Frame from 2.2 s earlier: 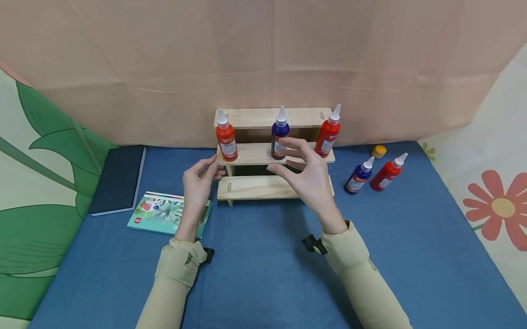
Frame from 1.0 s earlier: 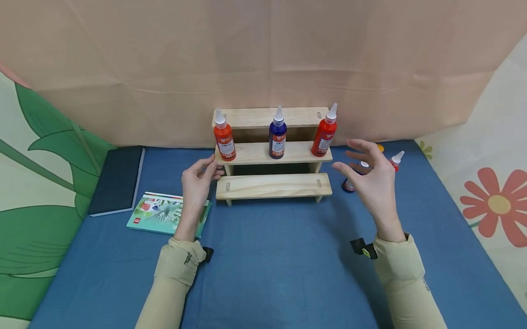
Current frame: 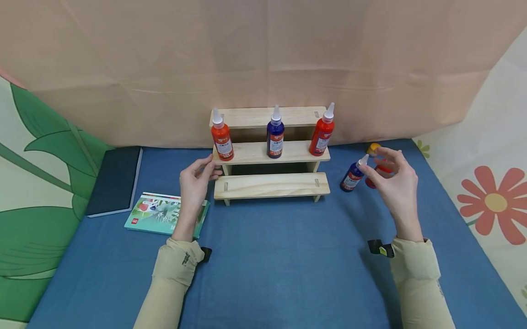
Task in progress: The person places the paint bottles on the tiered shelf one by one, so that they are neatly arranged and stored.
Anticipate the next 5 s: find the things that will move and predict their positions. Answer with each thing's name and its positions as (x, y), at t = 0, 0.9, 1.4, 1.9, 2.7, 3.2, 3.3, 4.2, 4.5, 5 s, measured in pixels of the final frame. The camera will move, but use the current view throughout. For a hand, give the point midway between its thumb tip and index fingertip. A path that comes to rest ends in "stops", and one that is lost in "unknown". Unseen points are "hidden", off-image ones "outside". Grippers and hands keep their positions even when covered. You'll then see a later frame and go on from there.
blue paint bottle: (353, 175) (353, 175) (353, 175) (353, 175) (356, 172) (356, 168) (355, 168) (340, 169) (333, 170) (325, 171)
right hand: (365, 155) (356, 165) (353, 166) (352, 167) (354, 165) (355, 160) (354, 159) (336, 163) (331, 163) (323, 165)

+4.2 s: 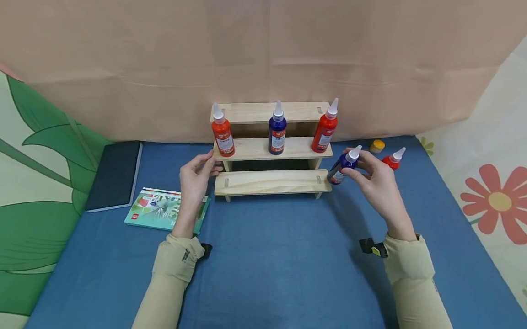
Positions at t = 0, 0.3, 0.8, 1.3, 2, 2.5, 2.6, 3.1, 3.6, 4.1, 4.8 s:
blue paint bottle: (343, 166) (336, 168) (327, 169) stops
right hand: (339, 160) (334, 161) (326, 162) (325, 162) (335, 157) (356, 151) (361, 150) (387, 146) (401, 144) (399, 149) (389, 154)

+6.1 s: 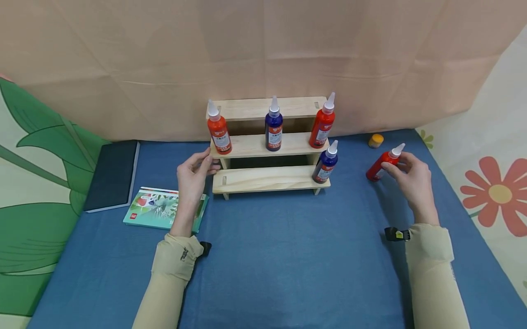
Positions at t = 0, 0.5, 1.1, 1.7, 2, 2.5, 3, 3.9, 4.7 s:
red paint bottle: (383, 164) (385, 166) (376, 171) (363, 178) (355, 181) (339, 186) (317, 184) (280, 170) (274, 168)
right hand: (384, 156) (385, 157) (377, 162) (365, 167) (356, 169) (339, 174) (317, 174) (279, 163) (272, 163)

